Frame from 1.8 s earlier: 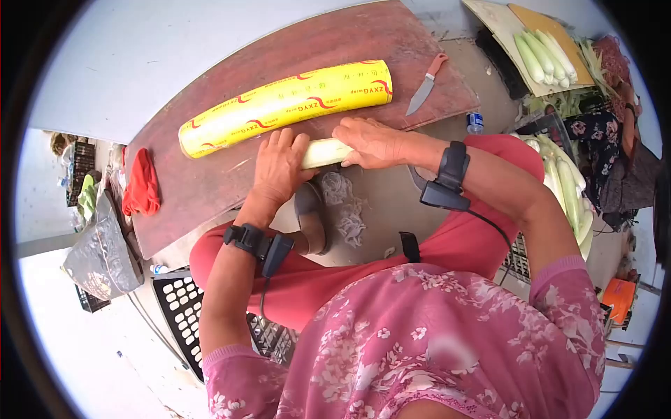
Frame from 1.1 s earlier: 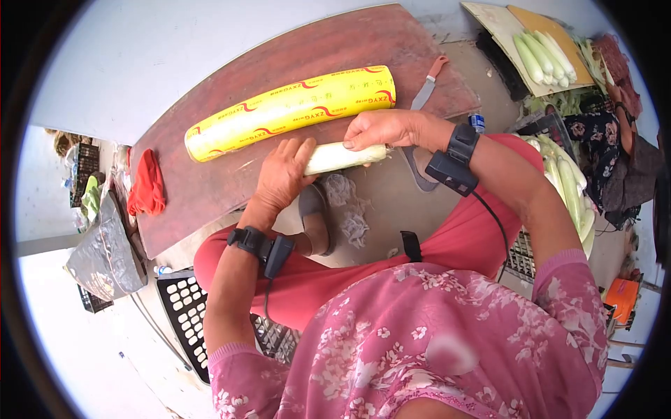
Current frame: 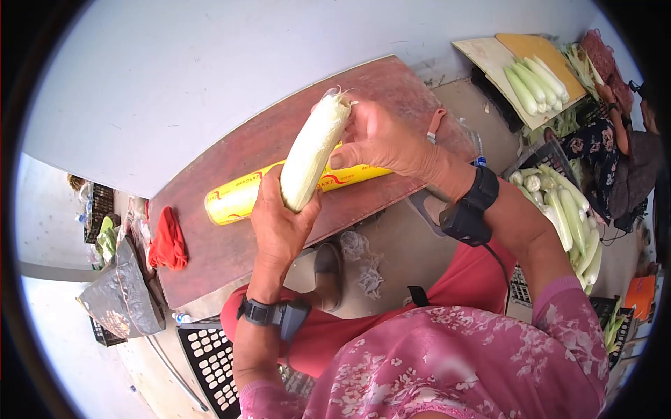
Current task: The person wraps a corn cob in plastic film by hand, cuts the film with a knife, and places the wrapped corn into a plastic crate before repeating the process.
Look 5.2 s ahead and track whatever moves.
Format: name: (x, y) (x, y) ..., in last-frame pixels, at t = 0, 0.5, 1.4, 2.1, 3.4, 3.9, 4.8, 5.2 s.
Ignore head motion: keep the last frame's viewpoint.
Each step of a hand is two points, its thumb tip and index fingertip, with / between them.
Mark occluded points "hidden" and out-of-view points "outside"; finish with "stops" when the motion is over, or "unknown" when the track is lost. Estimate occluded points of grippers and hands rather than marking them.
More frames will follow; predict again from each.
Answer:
film-wrapped corn cob: (312, 153) (329, 150) (335, 151) (340, 152) (349, 156) (327, 162) (340, 170) (342, 171)
left hand: (312, 191)/(288, 170) (343, 196)/(317, 173) (344, 196)/(318, 178) (355, 198)/(335, 180) (345, 193)/(362, 185) (316, 221)/(347, 194) (322, 229)/(351, 202) (331, 227)/(349, 198)
right hand: (327, 158)/(313, 120) (331, 110)/(330, 103) (351, 75)/(349, 77) (347, 81)/(325, 93) (363, 55)/(345, 74) (399, 60)/(340, 69) (365, 89)/(339, 86) (363, 72)/(343, 85)

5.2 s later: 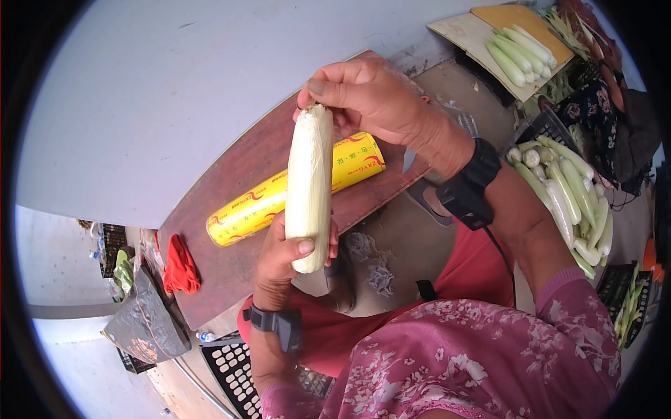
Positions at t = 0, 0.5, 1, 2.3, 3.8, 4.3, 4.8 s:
film-wrapped corn cob: (310, 189) (302, 184) (310, 184) (332, 175) (333, 167) (349, 218) (270, 203)
left hand: (309, 244)/(329, 210) (309, 239)/(323, 205) (318, 238)/(322, 205) (319, 206)/(352, 199) (359, 183)/(274, 145) (367, 214)/(315, 176) (318, 215)/(280, 185)
right hand: (310, 88)/(296, 103) (312, 121)/(311, 108) (317, 100)/(324, 104) (320, 68)/(312, 95) (333, 73)/(324, 91) (314, 223)/(303, 214) (276, 150)/(272, 142)

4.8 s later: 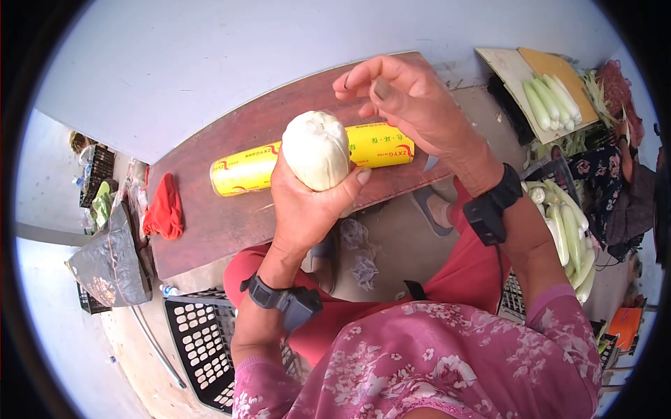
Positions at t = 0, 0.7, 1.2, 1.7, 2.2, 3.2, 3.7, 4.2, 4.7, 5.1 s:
film-wrapped corn cob: (316, 151) (347, 164) (342, 160) (362, 180) (352, 174) (358, 183) (371, 203) (371, 204) (370, 201) (367, 195)
left hand: (365, 176)/(330, 136) (379, 193)/(351, 148) (370, 175)/(336, 139) (368, 188)/(346, 152) (347, 183)/(330, 150) (366, 198)/(347, 163) (371, 218)/(366, 175) (376, 217)/(367, 180) (376, 217)/(365, 178) (376, 213)/(357, 179)
right hand: (363, 93)/(348, 89) (351, 127)/(360, 127) (352, 114)/(358, 114) (339, 132)/(336, 144) (376, 162)/(374, 142) (382, 161)/(382, 155) (376, 189)/(381, 180) (377, 188)/(380, 177) (373, 177)/(368, 166) (377, 174)/(388, 167)

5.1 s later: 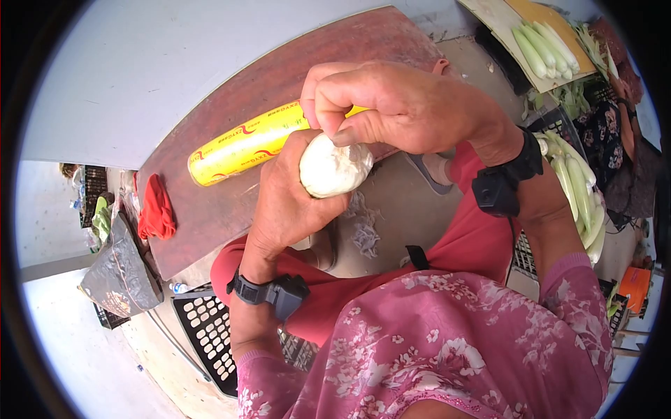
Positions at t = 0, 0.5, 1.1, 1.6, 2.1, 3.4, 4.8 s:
film-wrapped corn cob: (333, 167) (324, 169) (320, 177) (321, 173) (318, 168) (308, 161) (304, 168)
left hand: (351, 184)/(324, 149) (331, 163)/(307, 129) (323, 161)/(294, 132) (320, 158)/(300, 131) (316, 152)/(295, 127) (302, 149)/(280, 126) (355, 214)/(336, 148)
right hand: (336, 141)/(349, 130) (342, 121)/(336, 120) (328, 141)/(319, 138) (337, 146)/(336, 140) (335, 145)/(338, 142) (342, 139)/(352, 135) (338, 121)/(333, 116)

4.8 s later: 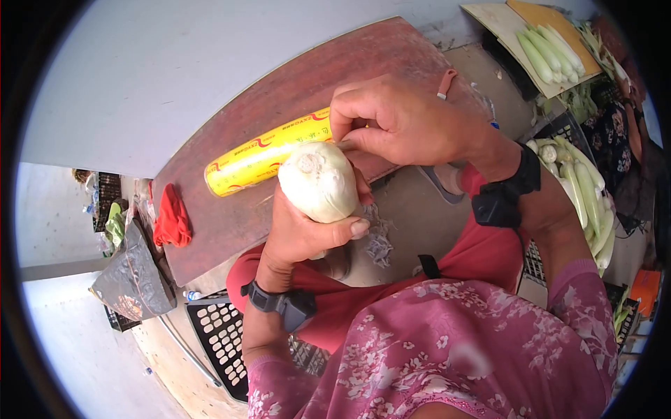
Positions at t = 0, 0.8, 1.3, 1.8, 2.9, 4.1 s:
film-wrapped corn cob: (319, 183) (307, 179) (329, 184) (345, 128) (346, 118) (350, 109)
left hand: (367, 227)/(349, 164) (344, 198)/(331, 146) (322, 187)/(354, 144) (382, 179)/(371, 153) (376, 194)/(362, 149) (362, 155)/(353, 135)
right hand: (350, 139)/(346, 133) (304, 206)/(284, 142) (297, 159)/(302, 148) (322, 60)/(312, 69) (341, 40)/(323, 56) (346, 34)/(334, 48)

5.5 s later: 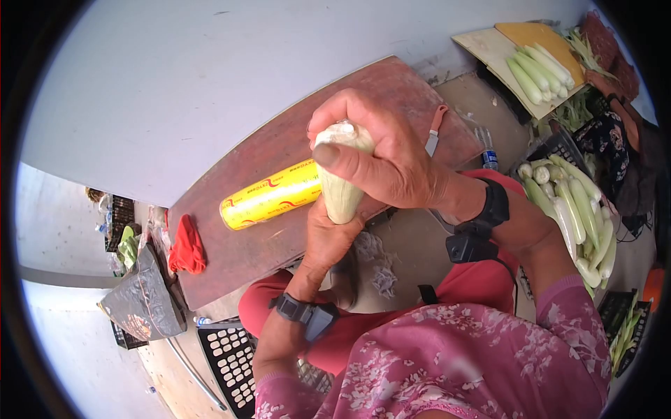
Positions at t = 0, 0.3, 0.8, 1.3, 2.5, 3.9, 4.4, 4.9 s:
film-wrapped corn cob: (342, 180) (354, 166) (352, 174) (338, 201) (327, 243) (219, 348) (262, 354) (271, 342)
left hand: (364, 214)/(355, 187) (370, 219)/(360, 207) (371, 241)/(361, 225) (359, 265)/(348, 249) (376, 291)/(363, 272) (255, 364)/(248, 363) (283, 369)/(280, 368) (284, 358)/(276, 356)
right hand: (318, 157)/(316, 134) (345, 77)/(333, 120) (355, 133)/(321, 126) (344, 85)/(293, 145) (318, 286)/(268, 210) (328, 140)/(323, 148) (340, 151)/(340, 155) (384, 128)/(379, 129)

